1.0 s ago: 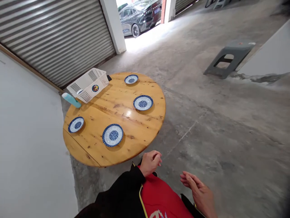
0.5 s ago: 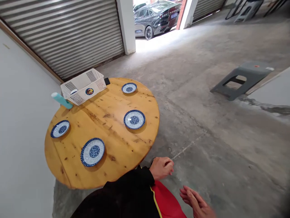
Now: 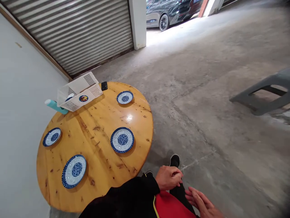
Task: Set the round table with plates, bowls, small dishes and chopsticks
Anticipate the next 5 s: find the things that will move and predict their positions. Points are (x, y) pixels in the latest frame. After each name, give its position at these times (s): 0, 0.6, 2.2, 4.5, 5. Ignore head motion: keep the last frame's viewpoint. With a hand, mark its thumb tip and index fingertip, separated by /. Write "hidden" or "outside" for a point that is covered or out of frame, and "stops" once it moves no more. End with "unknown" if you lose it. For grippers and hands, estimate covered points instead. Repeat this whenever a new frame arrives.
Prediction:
blue and white patterned bowl: hidden hidden (101, 60) (76, 104) (78, 105)
left hand: (179, 176)/(184, 179) (201, 120)/(203, 123) (151, 68)/(152, 68) (78, 105)/(78, 110) unknown
right hand: (192, 186)/(189, 186) (214, 116)/(207, 121) unknown

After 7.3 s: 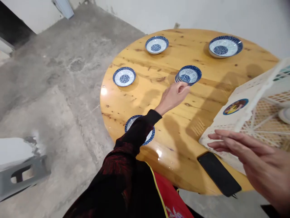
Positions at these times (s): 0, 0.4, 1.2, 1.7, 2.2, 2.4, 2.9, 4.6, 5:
blue and white patterned bowl: (189, 75) (189, 75) (189, 75) (189, 75) (189, 75) (189, 75) (189, 75) (171, 99) (142, 127)
left hand: (187, 88)/(188, 91) (107, 149)/(112, 147) (108, 170)/(112, 168) (73, 131)/(78, 130) (97, 108)/(101, 108) (109, 101)/(111, 103) (149, 71)/(147, 75) (162, 89)/(160, 86) (138, 118)/(136, 117)
right hand: (224, 140)/(216, 135) (182, 203)/(179, 193) (157, 207)/(158, 198) (99, 155)/(105, 153) (122, 130)/(126, 131) (132, 124)/(134, 125) (167, 101)/(165, 108) (171, 108)/(171, 107) (143, 135)/(143, 137)

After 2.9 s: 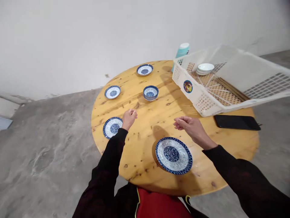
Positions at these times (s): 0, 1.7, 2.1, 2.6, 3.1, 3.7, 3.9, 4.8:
blue and white patterned bowl: (151, 93) (167, 114) (176, 153) stops
blue and white patterned bowl: hidden (153, 92) (153, 92) (153, 92) (153, 92) (153, 92) (152, 93) (115, 125)
left hand: (135, 112)/(136, 114) (155, 114)/(153, 114) (164, 150)/(163, 150) (165, 150)/(165, 152) (152, 122)/(151, 125) (146, 93)/(145, 94) (145, 93)/(145, 93) (108, 127)/(103, 129)
right hand: (173, 119)/(175, 124) (175, 119)/(175, 119) (187, 159)/(189, 161) (186, 160)/(189, 162) (189, 139)/(191, 141) (158, 94)/(158, 97) (157, 95)/(157, 97) (122, 126)/(124, 127)

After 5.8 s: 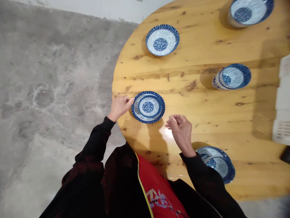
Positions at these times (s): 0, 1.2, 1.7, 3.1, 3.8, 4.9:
left hand: (133, 99)/(127, 105) (104, 163)/(105, 168) (70, 127)/(73, 131) (102, 32)/(101, 39) outside (260, 23)/(249, 23)
right hand: (170, 115)/(171, 118) (139, 178)/(139, 175) (93, 132)/(97, 133) (105, 36)/(104, 41) outside/(130, 8) (221, 65)/(219, 63)

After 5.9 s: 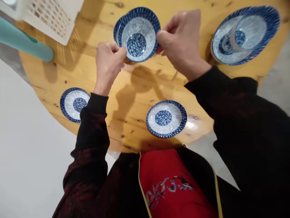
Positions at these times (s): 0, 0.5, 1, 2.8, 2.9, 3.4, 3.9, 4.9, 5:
blue and white patterned bowl: (139, 38) (169, 120) (168, 121) (167, 125) stops
blue and white patterned bowl: (119, 30) (119, 30) (119, 30) (121, 53) (111, 64) (72, 113) (76, 112) (76, 109) (76, 109)
left hand: (125, 53)/(125, 68) (157, 124)/(155, 129) (157, 125)/(155, 127) unknown
right hand: (160, 38)/(155, 50) (182, 124)/(184, 128) (180, 126)/(182, 129) (137, 57)/(134, 58) (129, 65)/(126, 66) (88, 104)/(87, 107) (88, 108)/(87, 109) (87, 109)/(91, 109) (93, 112)/(97, 111)

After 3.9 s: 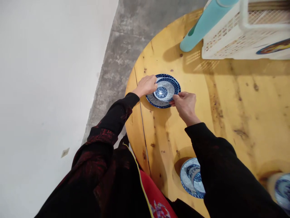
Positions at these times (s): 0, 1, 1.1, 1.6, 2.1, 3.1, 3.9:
left hand: (156, 85)/(156, 86) (152, 83)/(150, 85) (146, 88)/(145, 91) (150, 91)/(150, 94) (151, 83)/(148, 84) (156, 84)/(156, 86) (165, 82)/(162, 79)
right hand: (173, 98)/(173, 98) (188, 102)/(186, 105) (200, 113)/(197, 114) (193, 196)/(190, 192) (179, 198)/(174, 190) (184, 215)/(178, 206) (184, 211)/(178, 203)

